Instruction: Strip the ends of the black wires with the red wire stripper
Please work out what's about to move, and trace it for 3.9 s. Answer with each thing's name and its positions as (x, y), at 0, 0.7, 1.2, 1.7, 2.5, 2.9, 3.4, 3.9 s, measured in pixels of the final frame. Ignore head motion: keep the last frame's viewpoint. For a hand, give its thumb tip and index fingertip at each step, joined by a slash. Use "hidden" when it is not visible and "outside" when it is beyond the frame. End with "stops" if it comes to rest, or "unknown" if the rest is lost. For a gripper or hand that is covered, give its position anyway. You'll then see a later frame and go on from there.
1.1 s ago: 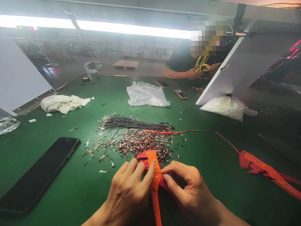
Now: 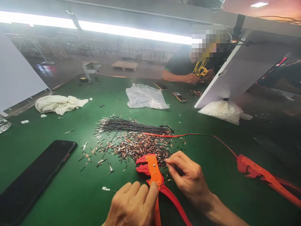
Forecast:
single thin black wire: (134, 195) (134, 186) (130, 192) (133, 184) (130, 197) (128, 159) (121, 149) (123, 143)
left hand: (150, 196)/(155, 188) (145, 190)/(153, 185) (149, 188)/(154, 186) (164, 211)/(161, 211) (147, 187)/(151, 195) (139, 171)/(140, 181) (130, 159)/(129, 170) (130, 156)/(128, 169)
right hand: (172, 163)/(167, 165) (167, 166)/(164, 171) (163, 191)/(156, 192) (169, 184)/(165, 189) (163, 188)/(160, 192) (161, 187)/(160, 187) (160, 185)/(161, 188) (159, 184)/(158, 186)

